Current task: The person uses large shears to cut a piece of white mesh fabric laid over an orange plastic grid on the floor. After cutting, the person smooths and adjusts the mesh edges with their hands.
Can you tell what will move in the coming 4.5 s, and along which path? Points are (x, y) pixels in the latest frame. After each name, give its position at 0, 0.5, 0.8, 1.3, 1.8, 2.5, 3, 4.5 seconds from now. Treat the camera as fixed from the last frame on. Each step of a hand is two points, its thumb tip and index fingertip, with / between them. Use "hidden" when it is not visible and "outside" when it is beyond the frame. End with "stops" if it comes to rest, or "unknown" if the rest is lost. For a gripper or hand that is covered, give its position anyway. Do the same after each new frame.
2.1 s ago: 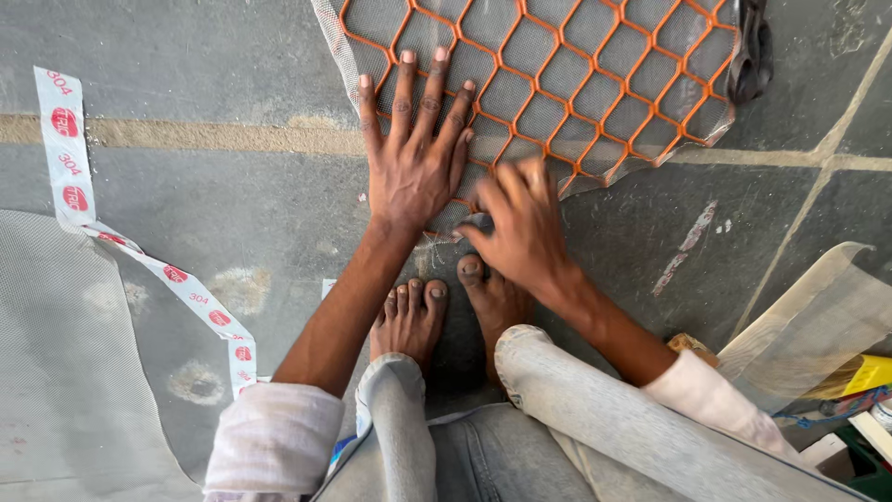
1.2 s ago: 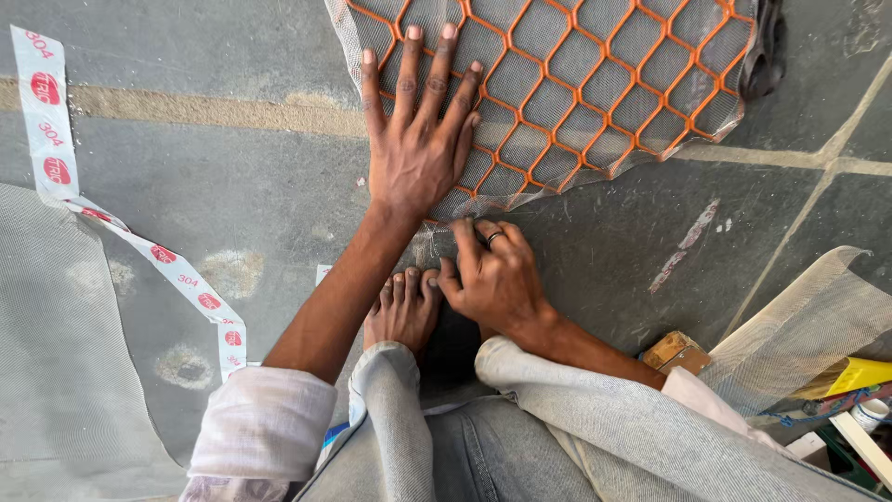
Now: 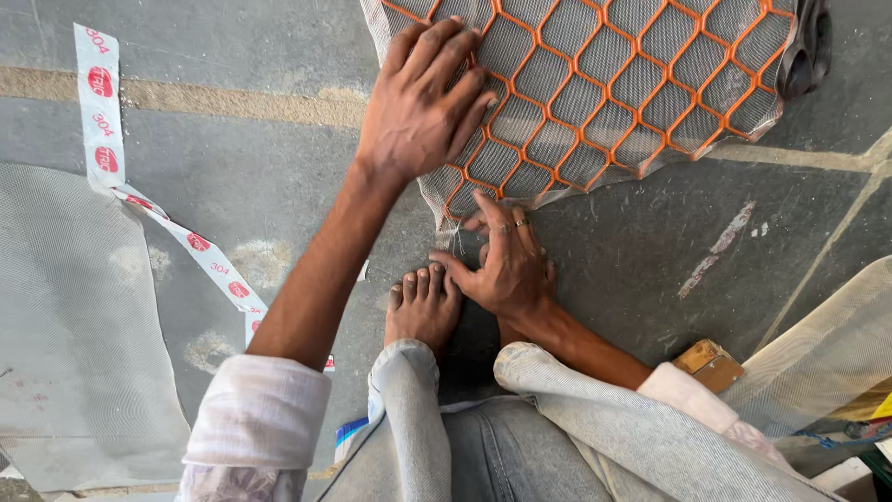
orange plastic grid: (585, 86) (586, 77) (598, 75) (632, 45) outside outside outside outside
white mesh fabric sheet: (574, 105) (576, 101) (583, 100) (596, 73) outside outside (551, 1) (541, 17)
left hand: (485, 93)/(471, 69) (477, 113)/(452, 99) (487, 116)/(465, 96) (573, 121)/(555, 115) (608, 141)/(604, 115) (628, 230)/(663, 187) (638, 165)/(648, 125) (633, 170)/(646, 130)
right hand: (436, 258)/(481, 190) (526, 212)/(629, 162) (538, 213)/(640, 148) (638, 203)/(727, 122) (696, 163)/(821, 55) (600, 248)/(639, 230) (610, 228)/(628, 224) (610, 215)/(661, 214)

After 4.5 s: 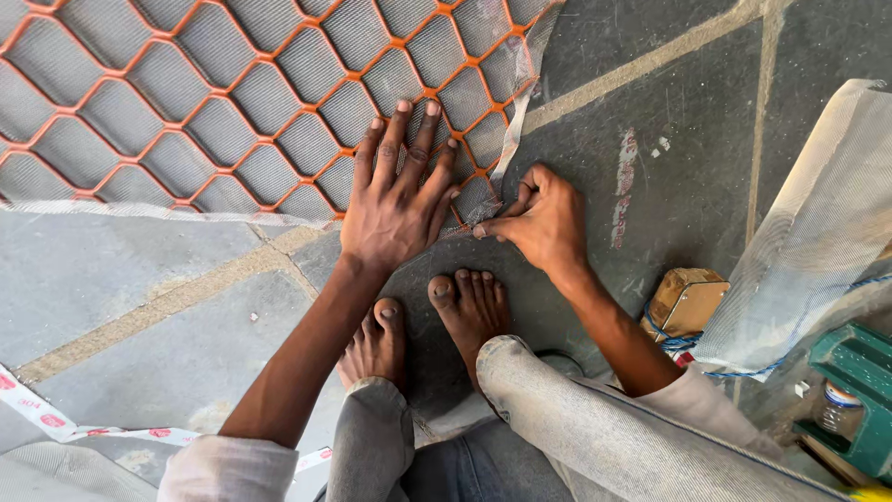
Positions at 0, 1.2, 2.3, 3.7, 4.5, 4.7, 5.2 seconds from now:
white mesh fabric sheet: (279, 112) (289, 102) (283, 87) (292, 75) (286, 86) (297, 84) (287, 75)
right hand: (480, 224)/(524, 202) (479, 218)/(514, 209) (499, 214)/(509, 168) (509, 204)/(509, 182) (539, 136)/(516, 110) stops

